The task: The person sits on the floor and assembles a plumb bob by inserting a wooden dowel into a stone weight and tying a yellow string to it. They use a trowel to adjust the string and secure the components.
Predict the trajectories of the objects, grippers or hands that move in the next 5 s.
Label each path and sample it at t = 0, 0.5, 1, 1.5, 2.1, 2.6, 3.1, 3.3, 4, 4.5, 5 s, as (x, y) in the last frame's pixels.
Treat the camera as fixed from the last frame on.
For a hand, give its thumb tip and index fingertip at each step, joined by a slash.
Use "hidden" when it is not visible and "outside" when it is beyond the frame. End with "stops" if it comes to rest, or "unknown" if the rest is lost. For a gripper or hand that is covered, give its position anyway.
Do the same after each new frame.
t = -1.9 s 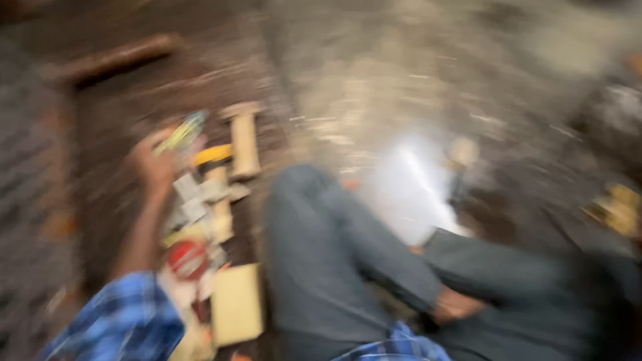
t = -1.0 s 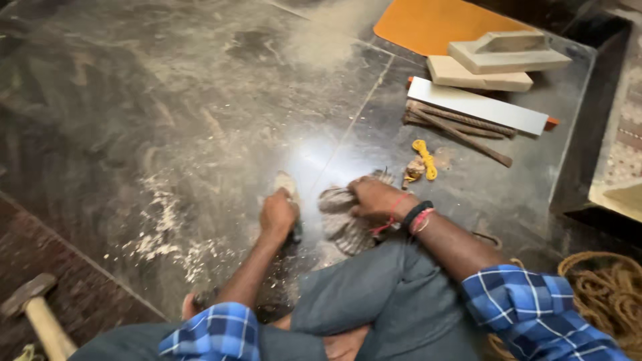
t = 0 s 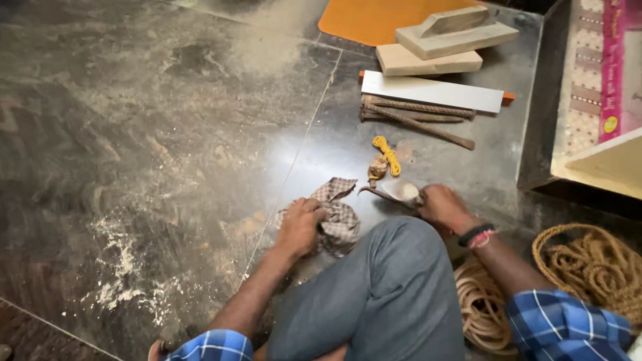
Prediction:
checkered cloth: (333, 215) (341, 218) (233, 308) stops
small pointed trowel: (413, 196) (408, 175) (414, 119) (133, 274) (249, 213) (365, 149) (384, 154) (384, 161) (284, 192) (207, 235) (215, 234)
hooked metal rod: (389, 199) (397, 195) (377, 136) (122, 278) outside outside stops
plumb bob with yellow string: (382, 161) (382, 161) (382, 161) (382, 161) (382, 161) (382, 161) (365, 180) (365, 176) (268, 192) (176, 243) (182, 254)
left hand: (316, 225)/(326, 216) (323, 226)/(324, 207) (322, 204)/(323, 200) (175, 273)/(171, 263) outside outside (346, 202)/(344, 200) (357, 190)/(358, 191) (267, 186)/(281, 183) (177, 226)/(175, 227) (101, 244)/(111, 238)
right hand: (418, 206)/(420, 200) (419, 192)/(430, 188) (394, 152)/(394, 146) (149, 263)/(155, 256) (268, 220)/(275, 216) (371, 165)/(379, 156) (380, 174)/(383, 172) (375, 178)/(383, 174) (274, 206)/(271, 189) (205, 254)/(188, 240) (195, 246)/(194, 243)

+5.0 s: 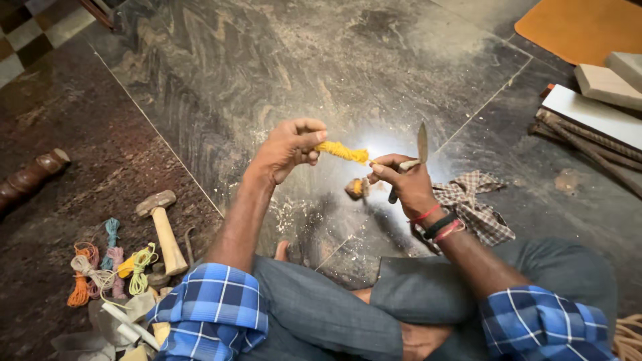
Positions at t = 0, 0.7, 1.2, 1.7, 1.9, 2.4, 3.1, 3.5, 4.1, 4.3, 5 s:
small pointed trowel: (416, 158) (428, 155) (453, 146) (500, 131) (523, 127) (436, 156) (406, 178) (400, 179) (396, 174) (413, 178) (408, 176)
plumb bob with yellow string: (353, 170) (363, 166) (391, 161) (390, 178) (371, 174) (380, 159) (381, 153) (379, 151) (381, 157) (378, 157) (375, 165)
left hand: (323, 132)/(325, 133) (323, 133)/(322, 129) (381, 159)/(383, 151) (379, 197)/(386, 170) (371, 180)/(368, 158) (362, 157)/(378, 139) (374, 153)/(381, 145) (376, 152)/(382, 147) (372, 150)/(374, 143) (368, 150)/(376, 142) (361, 147)/(381, 147)
right hand: (375, 167)/(372, 165) (388, 169)/(386, 166) (403, 147)/(410, 116) (459, 118)/(465, 102) (476, 117)/(485, 103) (428, 171)/(436, 162) (414, 206)/(415, 177) (411, 204)/(407, 177) (396, 196)/(400, 168) (406, 193)/(416, 163) (427, 194)/(413, 178)

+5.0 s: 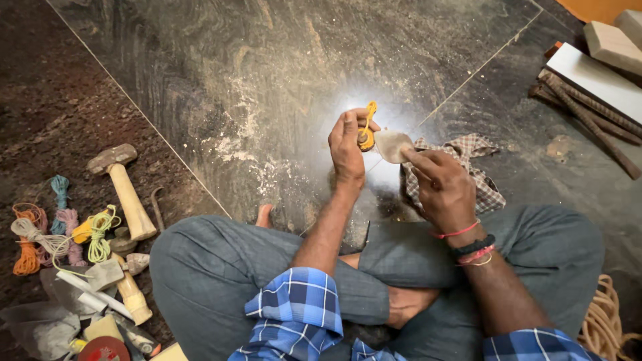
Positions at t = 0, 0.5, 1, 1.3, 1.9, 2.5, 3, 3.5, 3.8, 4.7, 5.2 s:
small pointed trowel: (399, 149) (385, 162) (419, 147) (409, 149) (438, 146) (428, 159) (421, 159) (410, 166) (400, 176) (412, 169) (425, 160)
plumb bob with yellow string: (365, 135) (360, 139) (370, 131) (378, 139) (396, 158) (391, 155) (389, 157) (381, 155) (376, 150) (382, 150) (384, 149)
left hand: (347, 114)/(368, 115) (331, 124)/(344, 121) (354, 121)/(363, 115) (377, 130)/(378, 118) (387, 144)/(402, 147) (385, 128)/(403, 135) (373, 127)/(398, 149) (361, 127)/(388, 145) (352, 131)/(381, 143) (362, 130)/(385, 138) (374, 135)/(386, 128)
right hand: (418, 169)/(405, 152) (407, 185)/(386, 166) (432, 169)/(424, 149) (426, 169)/(415, 153) (446, 171)/(448, 139) (452, 179)/(437, 155) (458, 181)/(426, 161) (446, 193)/(417, 166) (427, 206)/(405, 176) (435, 198)/(413, 171) (448, 185)/(434, 161)

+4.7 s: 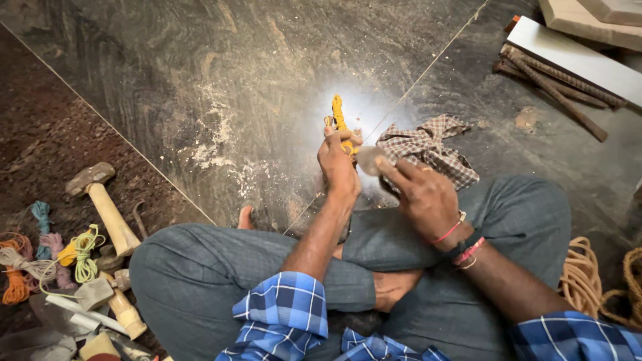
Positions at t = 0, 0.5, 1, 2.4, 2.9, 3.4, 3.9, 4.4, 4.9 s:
small pointed trowel: (376, 162) (388, 152) (384, 152) (379, 155) (396, 140) (384, 126) (386, 138) (390, 143) (379, 154)
plumb bob with yellow string: (348, 145) (351, 145) (354, 143) (347, 142) (344, 140) (359, 143) (360, 162) (350, 156) (351, 161)
left hand: (326, 128)/(350, 134) (339, 131)/(351, 123) (342, 130)/(354, 122) (336, 130)/(345, 122) (325, 131)/(338, 121) (348, 138)/(350, 133) (344, 122)/(381, 144) (329, 119)/(361, 145) (330, 119)/(360, 153)
right hand: (401, 188)/(377, 164) (413, 174)/(395, 152) (413, 176)/(390, 153) (408, 176)/(385, 156) (386, 170)/(398, 135) (362, 156)/(363, 133) (370, 173)/(372, 153) (414, 157)/(392, 133) (417, 157)/(378, 140)

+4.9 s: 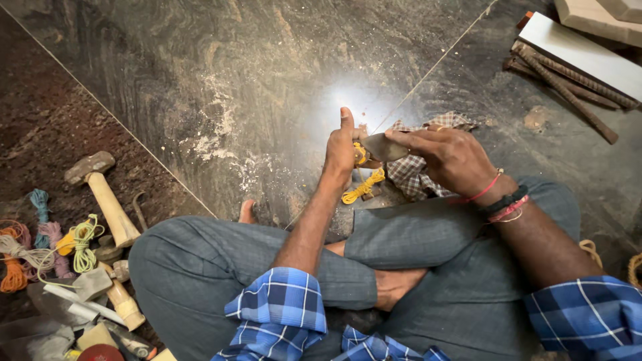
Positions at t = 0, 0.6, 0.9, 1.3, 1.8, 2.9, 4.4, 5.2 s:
plumb bob with yellow string: (360, 153) (346, 149) (351, 146) (354, 148) (354, 152) (351, 139) (356, 139) (355, 135)
left hand: (340, 110)/(369, 146) (319, 109)/(353, 138) (327, 107)/(360, 132) (332, 109)/(365, 132) (334, 110)/(363, 137) (333, 110)/(353, 119) (342, 122)/(353, 122) (347, 117)/(356, 117)
right hand: (428, 151)/(389, 132) (416, 158)/(397, 127) (393, 151)/(390, 121) (392, 147)/(393, 131) (390, 151)/(399, 149) (387, 143)/(395, 149) (389, 151)/(396, 164) (395, 145)/(401, 164)

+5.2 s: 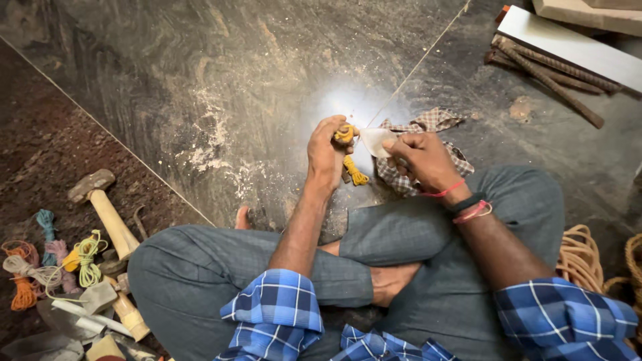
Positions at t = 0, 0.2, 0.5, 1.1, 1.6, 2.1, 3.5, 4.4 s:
small pointed trowel: (381, 142) (377, 144) (369, 158) (377, 143) (369, 151) (368, 152) (371, 136) (356, 132)
left hand: (336, 119)/(345, 117) (334, 117)/(350, 118) (334, 116)/(351, 120) (340, 116)/(355, 123) (328, 127)/(343, 128) (326, 136)/(340, 132) (330, 123)/(348, 124) (314, 130)/(336, 126)
right hand: (385, 144)/(393, 163) (383, 144)/(393, 165) (379, 154)/(391, 173) (383, 145)/(394, 163) (374, 151)/(383, 168) (371, 150)/(378, 170) (376, 139)/(377, 139) (357, 144)/(364, 126)

